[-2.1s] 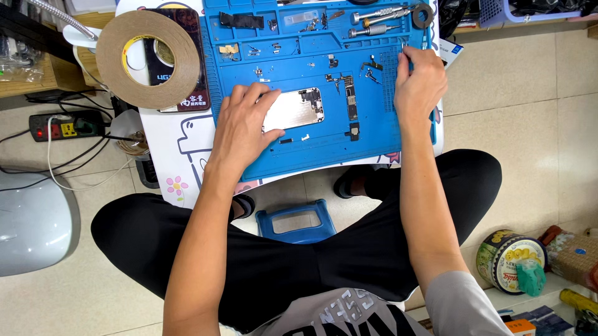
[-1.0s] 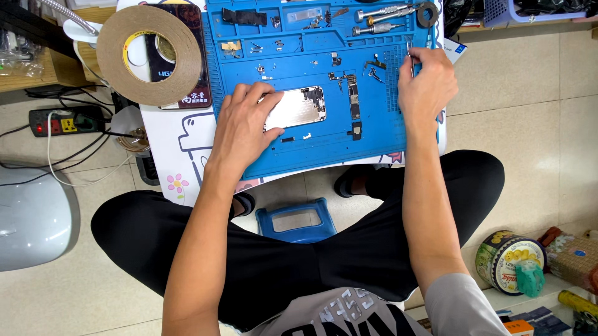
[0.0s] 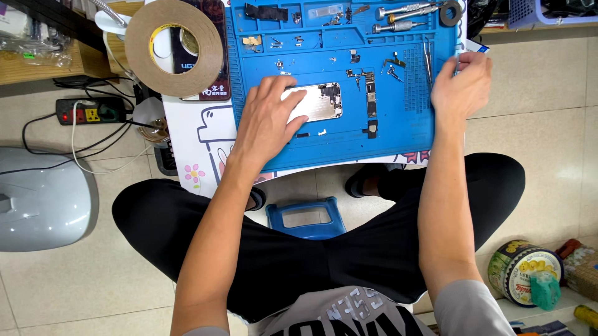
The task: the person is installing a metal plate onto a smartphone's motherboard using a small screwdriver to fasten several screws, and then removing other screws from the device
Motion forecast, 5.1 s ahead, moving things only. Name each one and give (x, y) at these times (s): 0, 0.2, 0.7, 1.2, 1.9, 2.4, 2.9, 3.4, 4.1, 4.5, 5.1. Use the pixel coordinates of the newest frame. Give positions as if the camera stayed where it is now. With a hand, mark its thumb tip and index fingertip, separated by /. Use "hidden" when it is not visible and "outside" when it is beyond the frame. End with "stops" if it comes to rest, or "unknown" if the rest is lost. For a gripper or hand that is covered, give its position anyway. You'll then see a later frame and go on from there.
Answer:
light blue precision screwdriver: (458, 61) (482, 46) (421, 94) (357, 136) (358, 134) (376, 106) (376, 106) (389, 111) stops
left hand: (306, 119)/(305, 92) (323, 114)/(327, 101) (324, 107)/(333, 102) (316, 123)/(320, 108) (311, 124)/(320, 105) (341, 114)/(340, 99) (341, 106)/(344, 101) (343, 111)/(344, 110) (347, 114)/(345, 112) stops
right hand: (453, 60)/(457, 61) (482, 60)/(482, 60) (434, 87)/(421, 83) (363, 124)/(358, 130) (360, 124)/(356, 132) (397, 98)/(374, 101) (398, 99)/(374, 101) (409, 109)/(388, 108) (406, 103)/(383, 106) (404, 102)/(381, 106) (401, 99)/(381, 106)

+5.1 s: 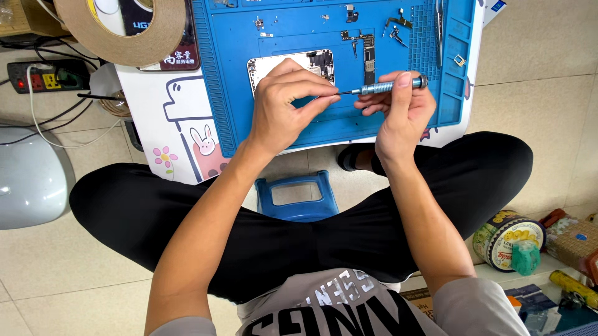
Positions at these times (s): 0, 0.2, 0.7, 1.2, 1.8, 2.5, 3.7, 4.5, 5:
light blue precision screwdriver: (386, 87) (385, 87) (385, 86) (387, 87) (390, 88) (392, 87) (391, 88) (399, 48) (361, 51)
left hand: (341, 95)/(338, 93) (341, 96)/(338, 92) (342, 97)/(338, 86) (340, 94)/(336, 90) (340, 95)/(340, 91) (340, 95)/(345, 87) (338, 94)/(341, 92) (321, 91)/(320, 82) (320, 91)/(331, 72)
right hand: (406, 75)/(381, 81) (402, 75)/(378, 83) (403, 75)/(380, 82) (406, 76)/(384, 82) (409, 78)/(385, 84) (414, 76)/(389, 82) (413, 77)/(388, 83) (407, 37)/(393, 39) (356, 47)/(356, 46)

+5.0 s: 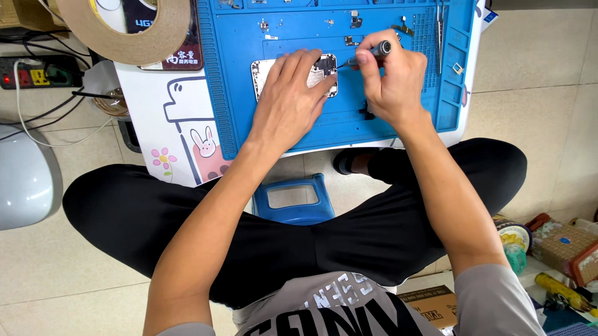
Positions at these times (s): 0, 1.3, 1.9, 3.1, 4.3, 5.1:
light blue precision screwdriver: (366, 56) (360, 57) (359, 59) (354, 60) (354, 63) (348, 66)
right hand: (363, 52)/(361, 51) (355, 52)/(357, 53) (346, 57)/(347, 57) (345, 65)/(361, 51) (340, 61)/(375, 57) (345, 70)/(357, 57)

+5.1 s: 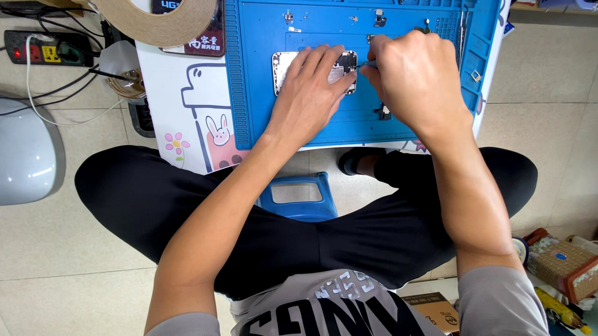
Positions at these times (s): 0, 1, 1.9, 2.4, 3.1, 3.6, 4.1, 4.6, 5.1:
right hand: (368, 68)/(382, 55) (361, 61)/(397, 64) (363, 60)/(392, 58) (361, 58)/(380, 57) (362, 62)/(385, 63) (382, 67)/(379, 60) (363, 56)/(386, 62) (369, 67)/(373, 60) (363, 57)/(382, 62)

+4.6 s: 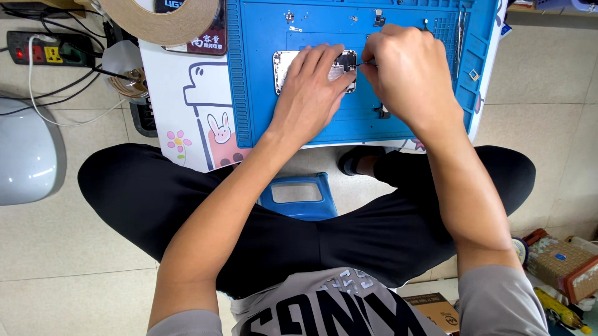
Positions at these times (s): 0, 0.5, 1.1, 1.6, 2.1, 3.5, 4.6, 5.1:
light blue precision screwdriver: (369, 63) (369, 59) (369, 64) (367, 63) (367, 64) (386, 122) (409, 100) (407, 100)
left hand: (341, 88)/(352, 72) (340, 89)/(350, 73) (342, 88)/(352, 73) (341, 88)/(351, 73) (341, 88)/(349, 73) (341, 91)/(357, 66) (350, 92)/(360, 64) (374, 90)/(380, 80)
right hand: (368, 65)/(372, 59) (362, 56)/(381, 61) (374, 67)/(377, 60) (362, 63)/(383, 62) (361, 62)/(386, 63) (385, 115)/(377, 117) (412, 95)/(400, 94) (416, 102)/(405, 92)

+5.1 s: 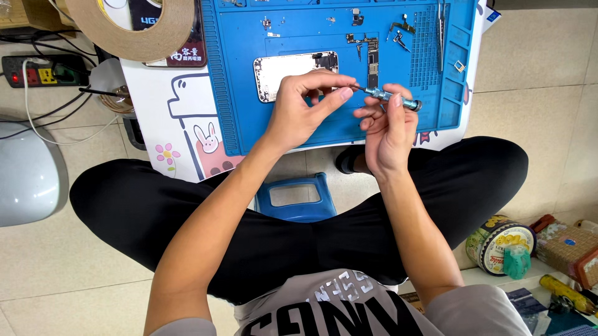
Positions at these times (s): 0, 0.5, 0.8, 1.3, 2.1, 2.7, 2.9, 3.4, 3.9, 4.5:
light blue precision screwdriver: (390, 97) (402, 96) (426, 77) (412, 79) (402, 84) (399, 86) (398, 86) (399, 83) (381, 56) (368, 65)
left hand: (351, 90)/(356, 79) (345, 82)/(350, 76) (347, 86)/(352, 83) (351, 93)/(352, 91) (352, 95)/(355, 91) (351, 97)/(354, 94) (351, 97)/(353, 94) (352, 98)/(352, 85) (334, 85)/(330, 75) (332, 87)/(330, 74)
right hand: (398, 98)/(387, 88) (417, 93)/(400, 87) (426, 69)/(408, 71) (406, 75)/(395, 72) (389, 81)/(383, 79) (382, 82)/(378, 87) (382, 81)/(378, 86) (383, 76)/(377, 80) (371, 53)/(368, 54) (355, 65)/(357, 69)

